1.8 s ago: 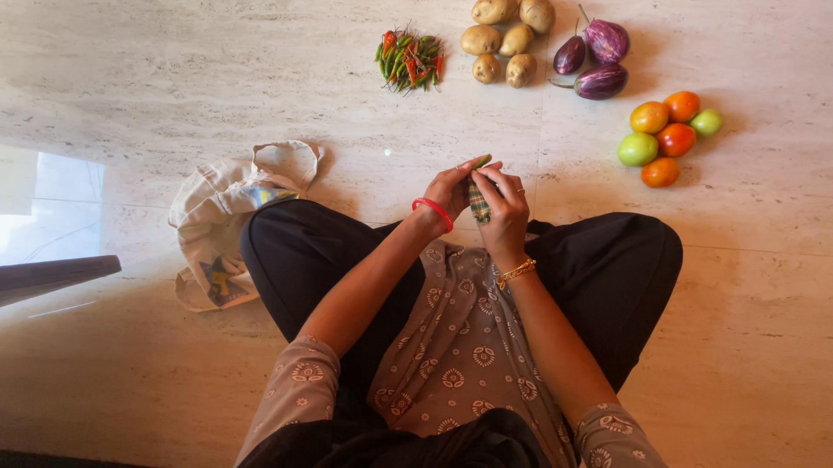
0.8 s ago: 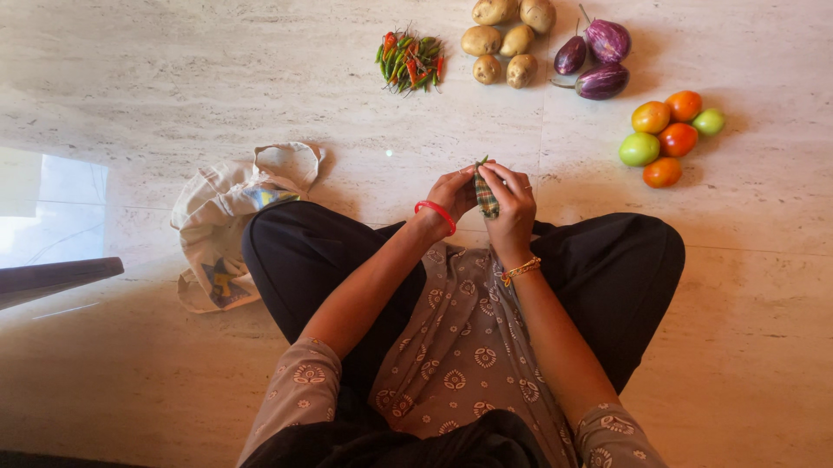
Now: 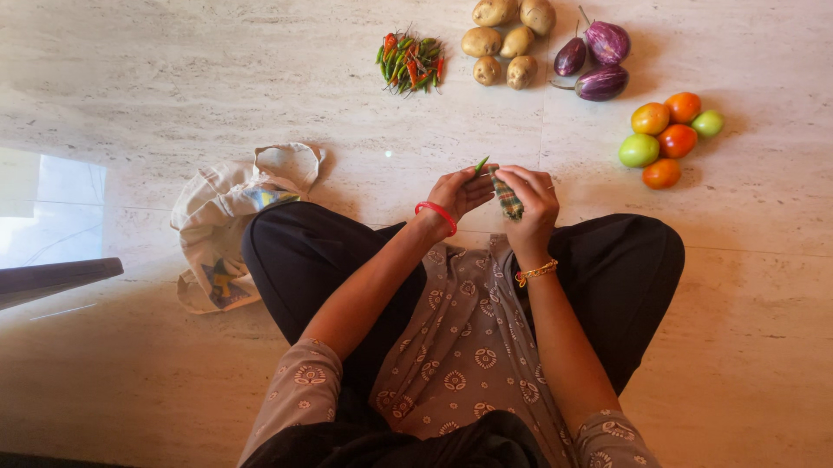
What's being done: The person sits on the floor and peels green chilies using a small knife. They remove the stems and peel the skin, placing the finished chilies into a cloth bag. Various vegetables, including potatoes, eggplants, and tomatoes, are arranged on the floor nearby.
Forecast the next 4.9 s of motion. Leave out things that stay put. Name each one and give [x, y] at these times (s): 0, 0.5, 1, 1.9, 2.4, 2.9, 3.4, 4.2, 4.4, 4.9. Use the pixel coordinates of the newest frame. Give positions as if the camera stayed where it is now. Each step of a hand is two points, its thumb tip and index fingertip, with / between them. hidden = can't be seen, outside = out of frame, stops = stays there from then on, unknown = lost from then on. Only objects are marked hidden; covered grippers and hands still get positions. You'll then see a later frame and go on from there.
small green checked cloth: [508, 198] [488, 203] [494, 199] [484, 203] [510, 190] [499, 194] [483, 197] [497, 197] [484, 200] [501, 198]
left hand: [470, 168]/[491, 168] [467, 170]/[491, 170] [479, 182]/[486, 168] [471, 189]/[472, 151] [475, 174]/[486, 168] [479, 178]/[493, 176] [472, 175]/[488, 167] stops
right hand: [504, 193]/[499, 168] [486, 199]/[479, 175] [491, 193]/[486, 169] [482, 195]/[479, 176] [511, 190]/[504, 164] [502, 191]/[495, 163] [486, 196]/[481, 168] [494, 193]/[491, 167] [483, 191]/[482, 166] [498, 195]/[494, 172]

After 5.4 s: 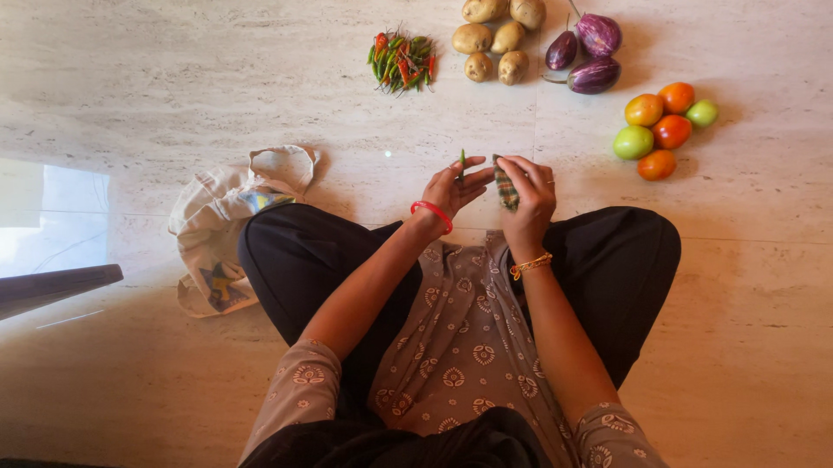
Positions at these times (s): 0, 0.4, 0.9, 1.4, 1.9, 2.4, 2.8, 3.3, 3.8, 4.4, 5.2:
small green checked cloth: [506, 187] [469, 210] [465, 212] [464, 212] [477, 201] [487, 191] [481, 198] [481, 201] [500, 185] [503, 187] [495, 192]
green chili: [462, 162] [455, 162] [455, 161] [458, 160] [469, 162] [473, 166] [475, 169] [476, 169] [444, 147] hidden hidden
left hand: [457, 163]/[481, 160] [449, 159]/[474, 155] [451, 159]/[476, 156] [453, 158]/[477, 156] [460, 161]/[484, 156] [469, 168]/[489, 169] [474, 179]/[484, 175] [476, 190]/[479, 169] [448, 161]/[440, 148] [408, 74]/[405, 67] [379, 81]/[351, 49]
right hand: [502, 182]/[500, 159] [471, 197]/[463, 178] [468, 200]/[459, 184] [469, 203]/[458, 187] [476, 195]/[468, 172] [487, 186]/[481, 163] [480, 192]/[472, 172] [475, 198]/[468, 178] [500, 187]/[494, 163] [503, 191]/[493, 166] [495, 193]/[483, 172]

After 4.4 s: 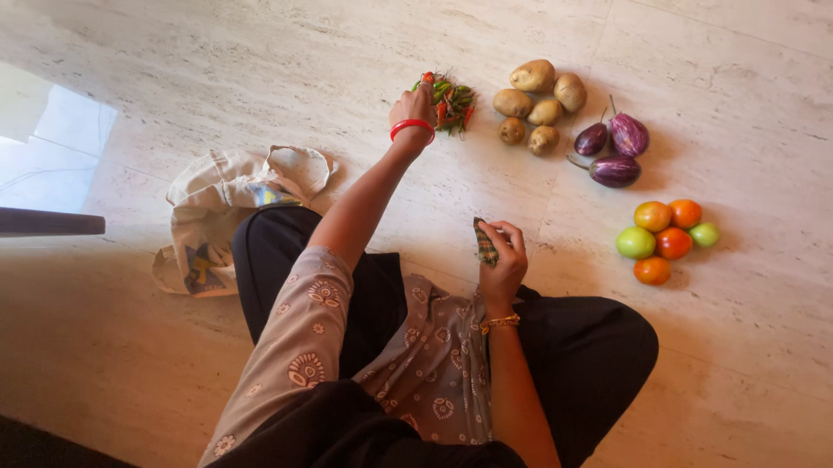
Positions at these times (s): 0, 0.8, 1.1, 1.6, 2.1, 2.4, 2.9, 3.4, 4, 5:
small green checked cloth: [485, 243] [477, 245] [470, 254] [465, 276] [460, 275] [463, 274] [469, 272] [469, 261] [483, 251] [474, 252]
small thin dark chili: hidden hidden hidden hidden hidden hidden hidden [303, 189] [474, 211] [474, 219]
left hand: [429, 106]/[428, 99] [400, 105]/[383, 67] [258, 116]/[238, 106] [231, 250]/[231, 243] [280, 250]/[273, 244] [239, 249]/[235, 238] [234, 235]/[223, 220] [296, 195]/[307, 183] [466, 214]/[477, 204] [470, 213]/[483, 209]
right hand: [484, 247]/[482, 221] [476, 246]/[471, 223] [470, 252]/[463, 237] [462, 265]/[456, 259] [458, 265]/[452, 258] [462, 265]/[454, 258] [472, 266]/[461, 255] [477, 261]/[466, 246] [481, 247]/[485, 227] [474, 247]/[473, 228]

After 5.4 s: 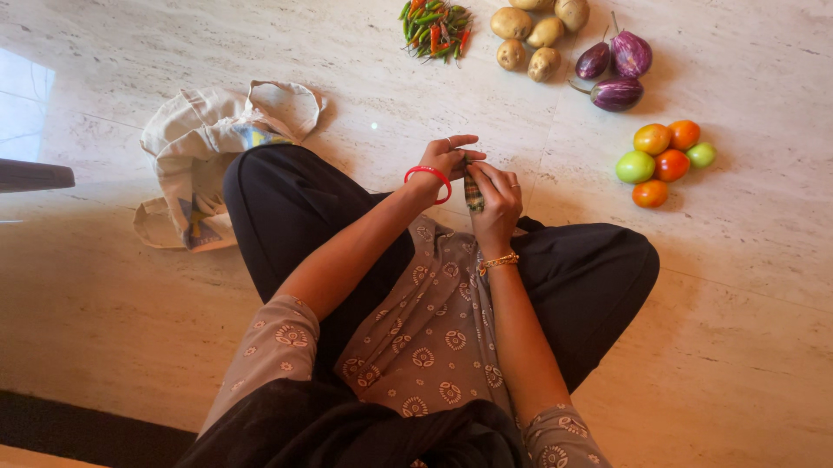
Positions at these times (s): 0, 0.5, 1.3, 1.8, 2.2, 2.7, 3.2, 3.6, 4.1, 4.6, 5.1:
small green checked cloth: [472, 190] [480, 191] [476, 200] [468, 201] [470, 203] [464, 202] [484, 198] [473, 195] [494, 199] [476, 198] [491, 201]
left hand: [460, 152]/[476, 139] [473, 148]/[486, 135] [465, 148]/[479, 138] [458, 166]/[474, 158] [460, 164]/[472, 156] [459, 163]/[472, 153] [467, 166]/[472, 152] [464, 172]/[473, 152] [464, 169]/[469, 150] [463, 166]/[472, 151] [458, 164]/[467, 146]
right hand: [473, 182]/[472, 163] [479, 179]/[482, 159] [476, 190]/[472, 171] [469, 197]/[465, 174] [470, 199]/[468, 178] [466, 196]/[465, 175] [482, 193]/[480, 169] [472, 191]/[471, 169] [490, 197]/[489, 173] [476, 191]/[473, 168] [486, 198]/[484, 174]

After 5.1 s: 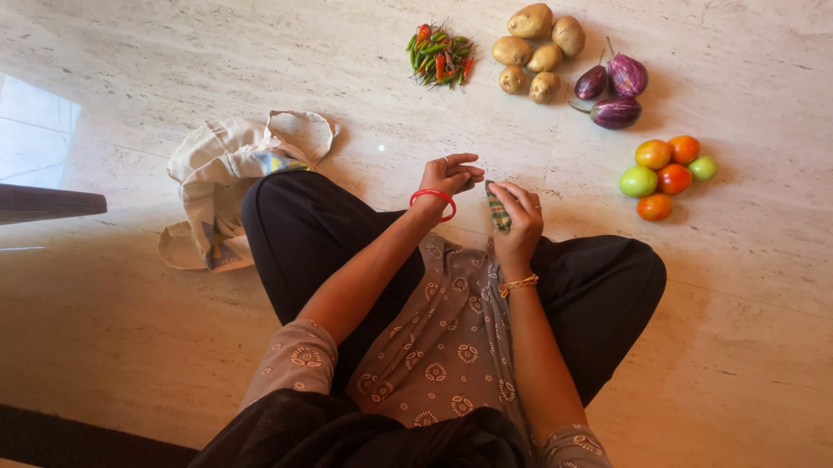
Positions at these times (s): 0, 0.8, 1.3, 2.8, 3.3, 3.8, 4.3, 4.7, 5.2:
small green checked cloth: [498, 209] [474, 215] [477, 210] [502, 209] [490, 205] [489, 210] [497, 207] [501, 200] [483, 205]
left hand: [467, 176]/[476, 158] [466, 169]/[475, 153] [466, 169]/[475, 147] [468, 179]/[469, 147] [481, 196]/[486, 156] [478, 194]/[481, 154] [474, 195]/[478, 154] [472, 190]/[478, 155] [467, 177]/[478, 153]
right hand: [494, 206]/[491, 183] [474, 213]/[470, 191] [476, 203]/[475, 179] [497, 205]/[495, 183] [487, 201]/[484, 179] [487, 206]/[482, 184] [493, 205]/[490, 181] [498, 202]/[497, 176] [483, 205]/[484, 178]

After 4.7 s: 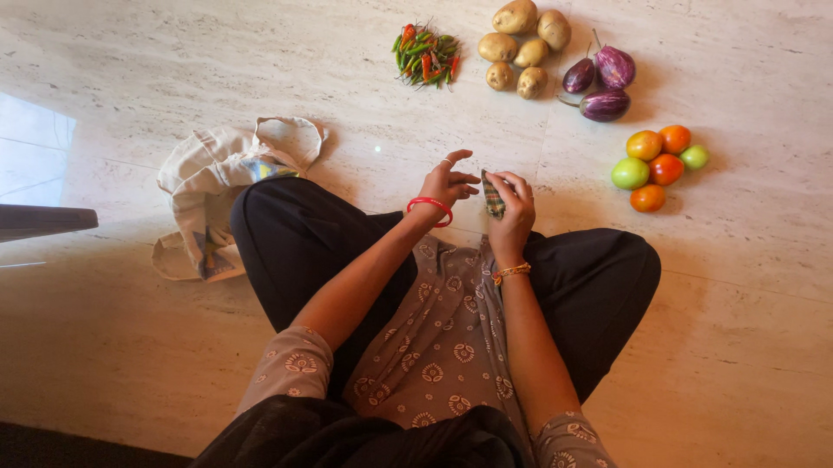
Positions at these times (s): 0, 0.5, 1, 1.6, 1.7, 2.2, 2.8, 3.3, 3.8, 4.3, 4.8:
small green checked cloth: [493, 196] [476, 202] [480, 208] [471, 213] [480, 209] [473, 205] [475, 203] [487, 202] [490, 194] [489, 195] [479, 198]
left hand: [466, 188]/[470, 153] [459, 175]/[470, 150] [458, 169]/[466, 149] [455, 167]/[461, 146] [456, 167]/[459, 149] [454, 173]/[462, 151] [461, 176]/[466, 150] stops
right hand: [491, 198]/[488, 172] [476, 202]/[475, 176] [474, 201]/[476, 181] [464, 207]/[468, 188] [472, 200]/[476, 181] [473, 200]/[472, 179] [475, 197]/[475, 172] [482, 197]/[484, 175] [490, 193]/[487, 167] [488, 195]/[483, 168] [479, 195]/[477, 169]

